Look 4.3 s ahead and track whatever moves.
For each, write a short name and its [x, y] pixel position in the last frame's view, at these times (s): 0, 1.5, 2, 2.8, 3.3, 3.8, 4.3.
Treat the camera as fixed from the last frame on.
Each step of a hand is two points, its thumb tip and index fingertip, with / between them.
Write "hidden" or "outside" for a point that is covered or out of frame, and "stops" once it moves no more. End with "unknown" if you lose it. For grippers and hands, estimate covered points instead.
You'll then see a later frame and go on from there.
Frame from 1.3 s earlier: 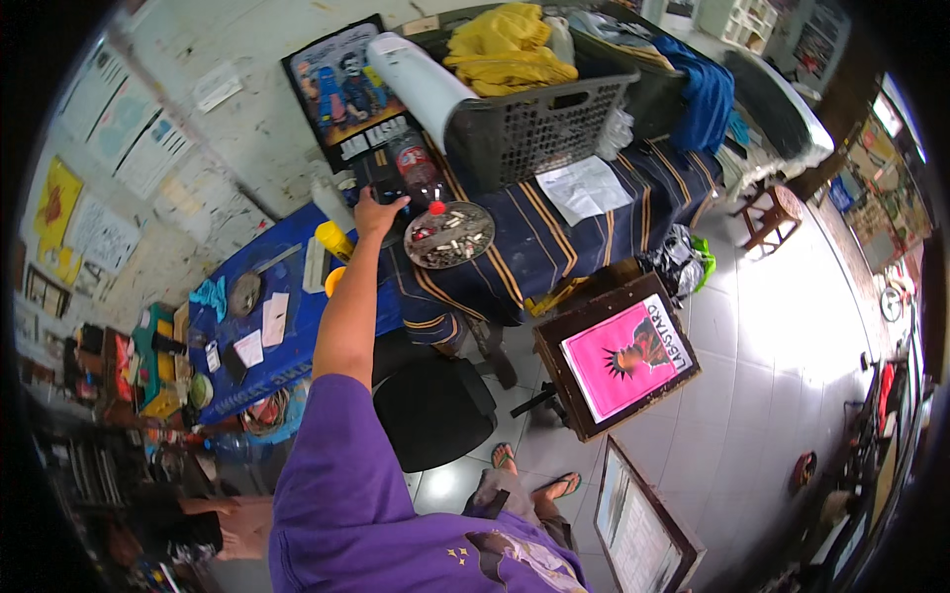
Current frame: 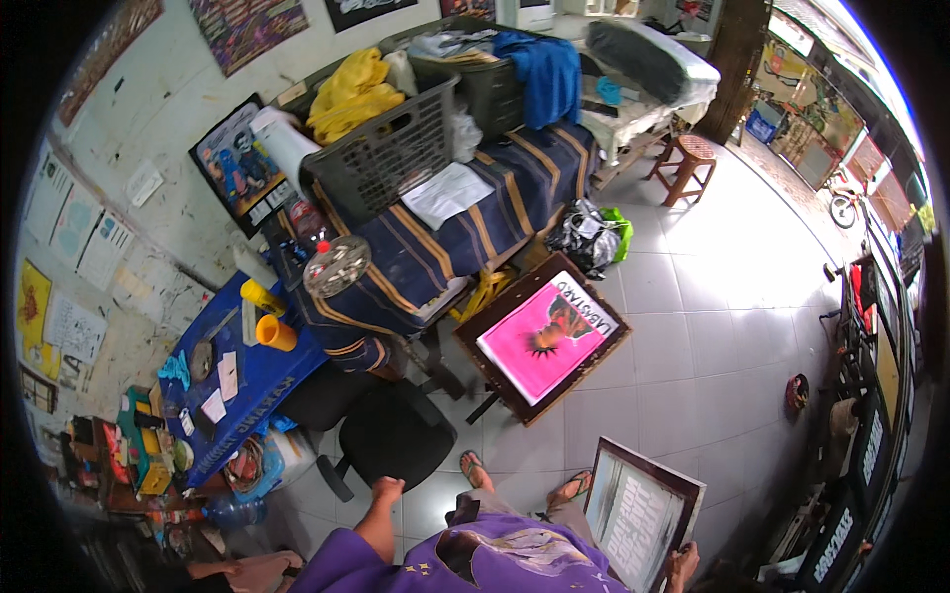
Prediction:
wooden screen-printing frame: [640, 514] [792, 292] [786, 221] [769, 176] [766, 144] [755, 132] [746, 131]
left hand: [404, 479]/[400, 487] [803, 269]/[803, 259] [798, 209]/[796, 200] [777, 156]/[772, 152] [771, 129]/[766, 125] [760, 120]/[756, 117] [750, 120]/[747, 117]
right hand: [672, 555]/[684, 549] [801, 274]/[800, 270] [817, 212]/[819, 203] [796, 253]/[796, 262] [800, 224]/[801, 230] [802, 189]/[802, 196] [803, 183]/[802, 186]

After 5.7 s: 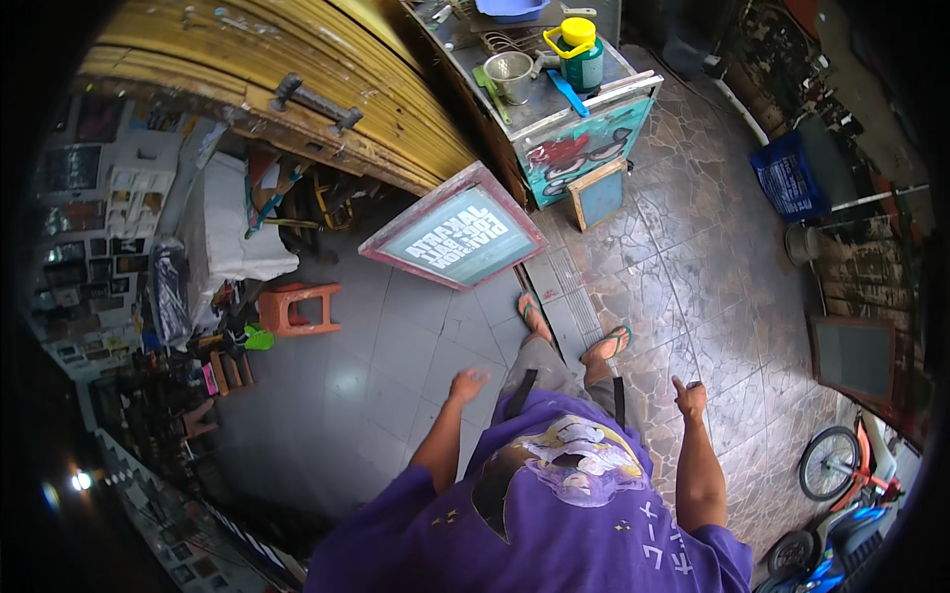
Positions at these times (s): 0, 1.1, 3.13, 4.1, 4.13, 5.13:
left hand: [492, 376]/[479, 370] [533, 467]/[539, 471] [482, 465]/[488, 457] [460, 503]/[445, 498] [448, 500]/[444, 496] [350, 493]/[362, 491]
right hand: [675, 380]/[686, 391] [618, 420]/[622, 426] [574, 364]/[577, 357] [422, 322]/[432, 303] [408, 324]/[415, 308] [333, 389]/[331, 384]

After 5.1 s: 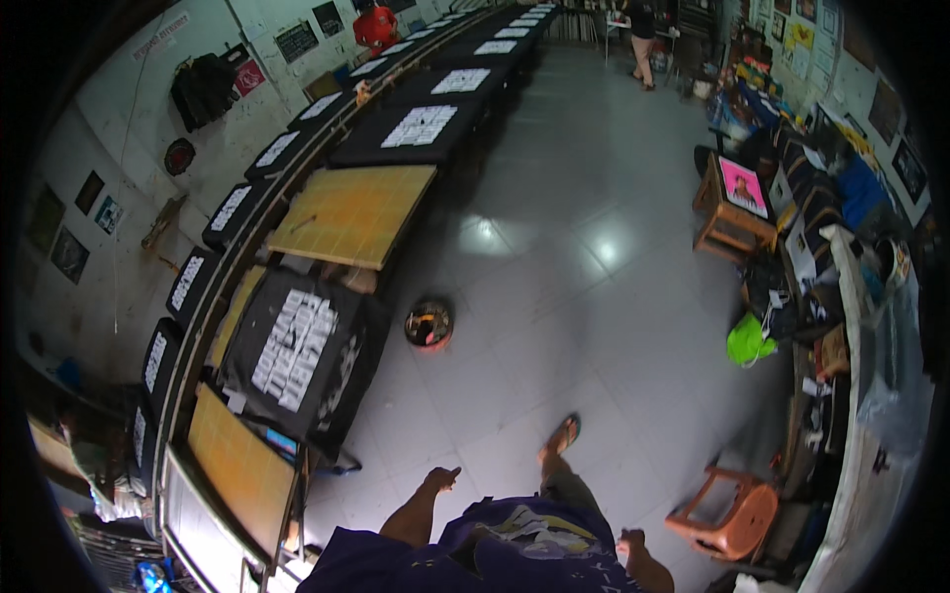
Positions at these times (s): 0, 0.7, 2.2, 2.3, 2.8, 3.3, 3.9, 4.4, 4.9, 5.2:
left hand: [465, 466]/[460, 482] [501, 371]/[495, 380] [569, 151]/[567, 158] [573, 141]/[569, 145] [592, 102]/[591, 114] [592, 97]/[592, 104] [609, 71]/[608, 73] [650, 66]/[649, 68] [699, 49]/[699, 53] [724, 44]/[725, 45]
right hand: [612, 541]/[619, 538] [634, 334]/[644, 342] [661, 168]/[668, 175] [661, 160]/[667, 167] [664, 141]/[669, 150] [663, 105]/[666, 111] [664, 97]/[667, 106] [683, 109]/[686, 112] [706, 87]/[705, 92] [719, 83]/[717, 86]

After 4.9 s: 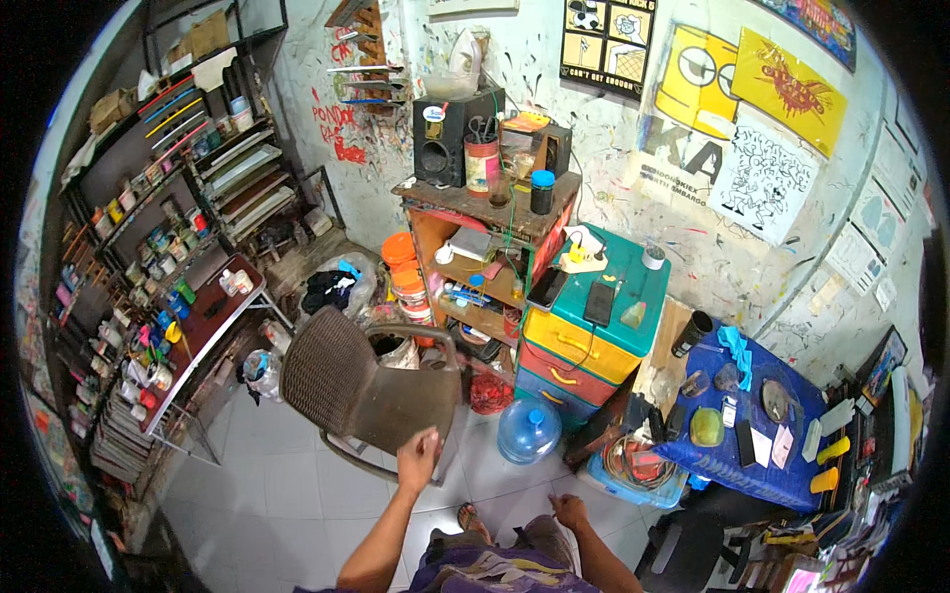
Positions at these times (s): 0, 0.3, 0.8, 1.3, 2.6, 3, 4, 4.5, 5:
small dark emulsion jar: [542, 197] [542, 197] [543, 196] [531, 238] [522, 250] [522, 253] [531, 242] [497, 254] [495, 256]
blue jar lid: [543, 178] [543, 178] [544, 177] [541, 219] [528, 229] [528, 233] [536, 223] [496, 236] [495, 236]
left hand: [433, 433]/[434, 426] [483, 291]/[473, 275] [559, 208]/[512, 182] [551, 256]/[513, 211] [541, 266]/[509, 228] [539, 270]/[507, 232] [546, 257]/[509, 219] [516, 263]/[468, 239] [515, 263]/[468, 242]
right hand: [551, 496]/[559, 507] [578, 460]/[579, 470] [611, 350]/[612, 357] [562, 168]/[561, 164] [539, 173]/[539, 172] [539, 172]/[541, 172] [543, 173]/[540, 167] [544, 161]/[545, 159] [545, 162]/[549, 163]

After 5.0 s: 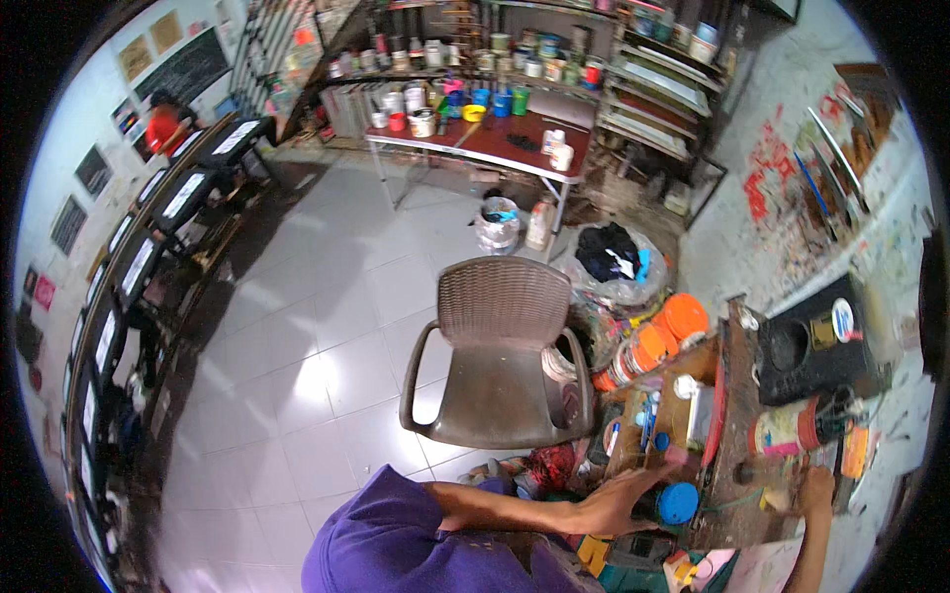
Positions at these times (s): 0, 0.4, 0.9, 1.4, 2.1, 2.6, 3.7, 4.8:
small dark emulsion jar: [655, 504] [658, 512] [648, 523] [651, 525] [674, 558] [665, 570] [655, 577] [657, 549]
blue jar lid: [678, 503] [675, 514] [663, 528] [665, 531] [692, 546] [679, 541] [671, 558] [672, 542]
small clear plastic bag: hidden hidden [798, 466] [807, 471] [723, 543] [716, 552] [704, 555] [704, 534]
left hand: [650, 526]/[674, 458] [652, 534]/[683, 466] [636, 549]/[678, 481] [638, 552]/[683, 489] [655, 572]/[706, 546] [636, 575]/[687, 549] [631, 584]/[686, 564] [632, 566]/[702, 532]
right hand: [811, 476]/[811, 479] [816, 453]/[801, 481] [803, 445]/[784, 486] [804, 489]/[809, 488] [727, 554]/[749, 537] [702, 585]/[717, 577] [708, 586]/[704, 583] [703, 553]/[695, 540]

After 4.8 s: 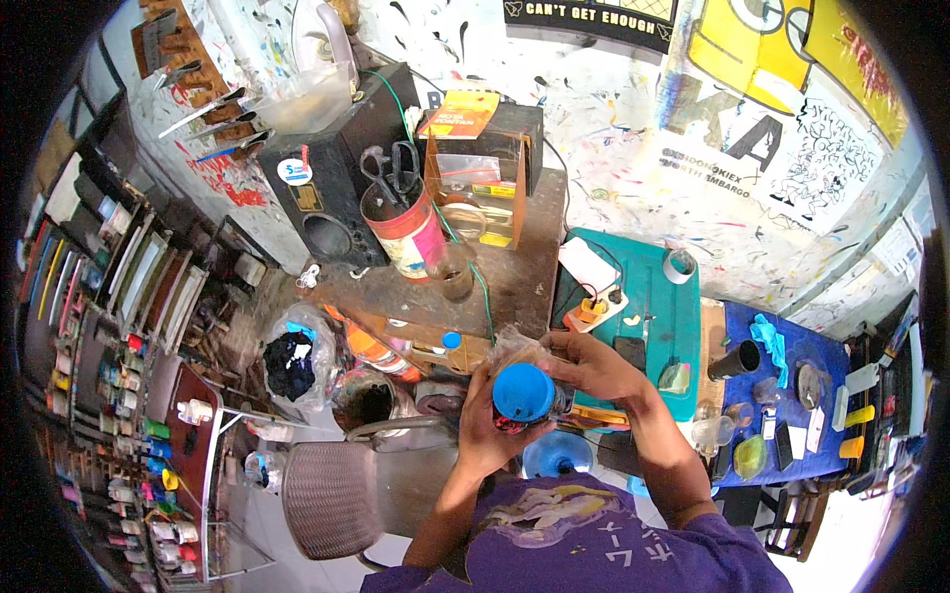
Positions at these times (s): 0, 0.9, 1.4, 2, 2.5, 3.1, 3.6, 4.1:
small dark emulsion jar: [528, 411] [623, 484] outside outside hidden hidden hidden hidden
blue jar lid: [522, 391] [603, 470] outside outside hidden hidden hidden hidden
left hand: [552, 427]/[512, 359] [614, 494]/[621, 446] outside outside unknown
right hand: [539, 353]/[529, 353] [693, 438]/[683, 440] outside outside unknown

